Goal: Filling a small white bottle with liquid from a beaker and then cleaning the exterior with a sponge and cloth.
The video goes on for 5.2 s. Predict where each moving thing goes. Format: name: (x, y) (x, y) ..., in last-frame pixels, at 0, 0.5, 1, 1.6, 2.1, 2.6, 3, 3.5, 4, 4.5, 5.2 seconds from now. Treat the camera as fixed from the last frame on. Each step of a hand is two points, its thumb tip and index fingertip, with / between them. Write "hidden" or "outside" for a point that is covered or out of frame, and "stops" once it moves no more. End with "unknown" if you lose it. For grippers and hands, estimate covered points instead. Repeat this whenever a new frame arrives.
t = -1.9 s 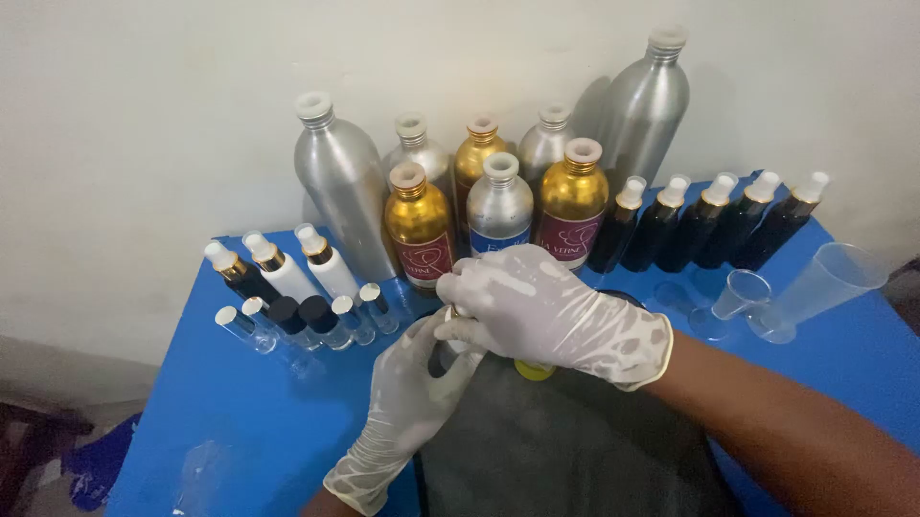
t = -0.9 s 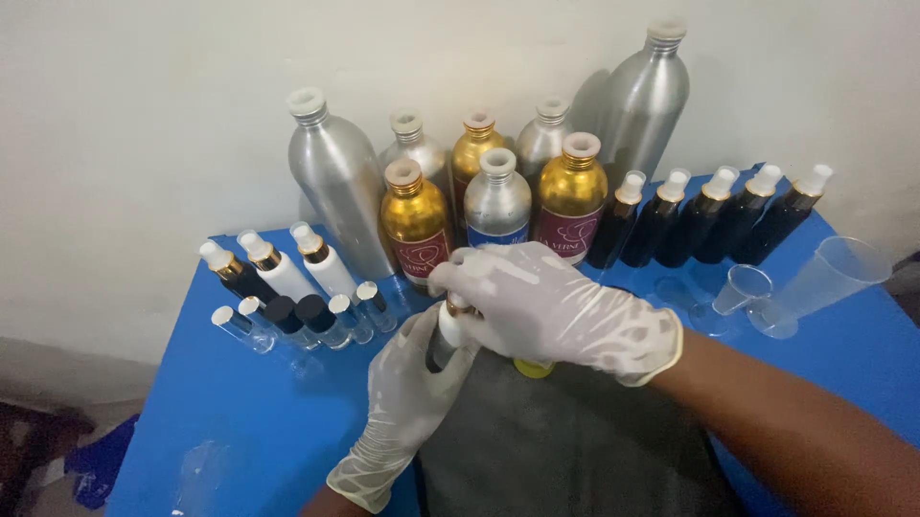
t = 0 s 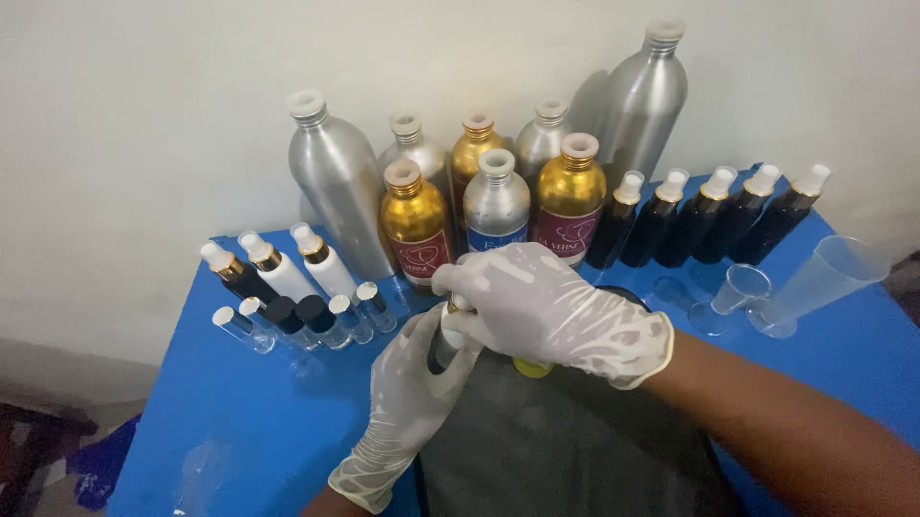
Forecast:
small white bottle: (450, 337) (462, 341) (454, 324) (451, 326) (450, 325) (452, 328) (456, 328) (458, 327) (459, 328) (455, 323) (520, 326)
gold spray pump with dip tube: (460, 303) (466, 314) (521, 253) (657, 248) (606, 333) (631, 359) (628, 369) stops
small clear plastic beaker: (532, 366) (532, 366) (532, 366) (532, 366) (532, 366) (532, 366) (532, 366) (532, 366) (533, 340) (586, 306) (673, 263)
left hand: (474, 349)/(445, 308) (483, 354)/(462, 314) (476, 343)/(452, 313) (474, 344)/(448, 318) (473, 343)/(447, 313) (475, 348)/(448, 314) (478, 348)/(451, 313) (479, 347)/(453, 309) (482, 348)/(459, 317) (478, 345)/(455, 321) (539, 354)/(517, 313)
right hand: (455, 318)/(448, 292) (466, 340)/(454, 320) (532, 275)/(516, 237) (658, 257)/(646, 229) (611, 349)/(615, 319) (627, 374)/(647, 345) (631, 363)/(655, 322) (545, 385)/(545, 302) (530, 384)/(531, 330) (542, 348)/(556, 284) (567, 301)/(595, 247)

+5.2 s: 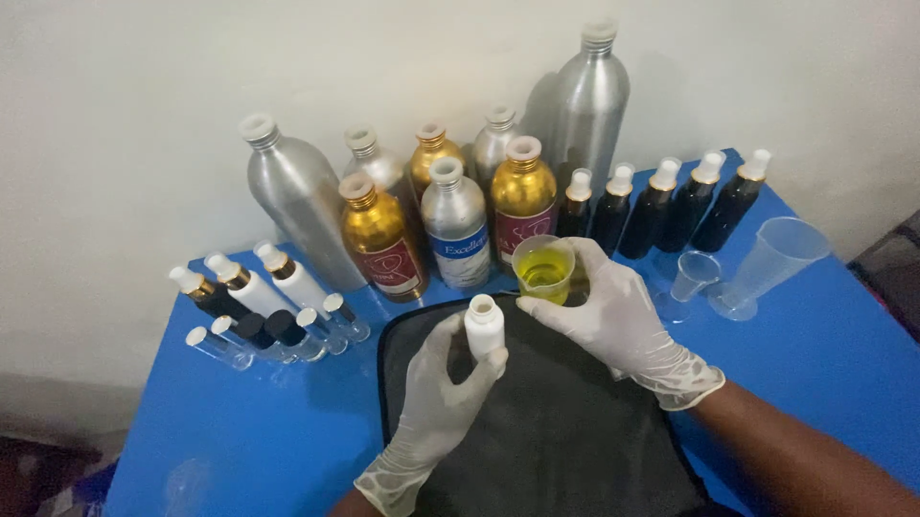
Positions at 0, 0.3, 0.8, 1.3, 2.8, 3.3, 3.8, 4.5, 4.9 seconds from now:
small white bottle: (484, 330) (492, 335) (498, 346) stops
left hand: (502, 357)/(483, 318) (507, 362)/(488, 317) (507, 371)/(493, 326) stops
right hand: (526, 304)/(552, 250) (524, 304)/(543, 244) (513, 310)/(532, 251) (510, 309)/(533, 252) (520, 306)/(538, 248) (523, 307)/(540, 247) (525, 307)/(541, 243) stops

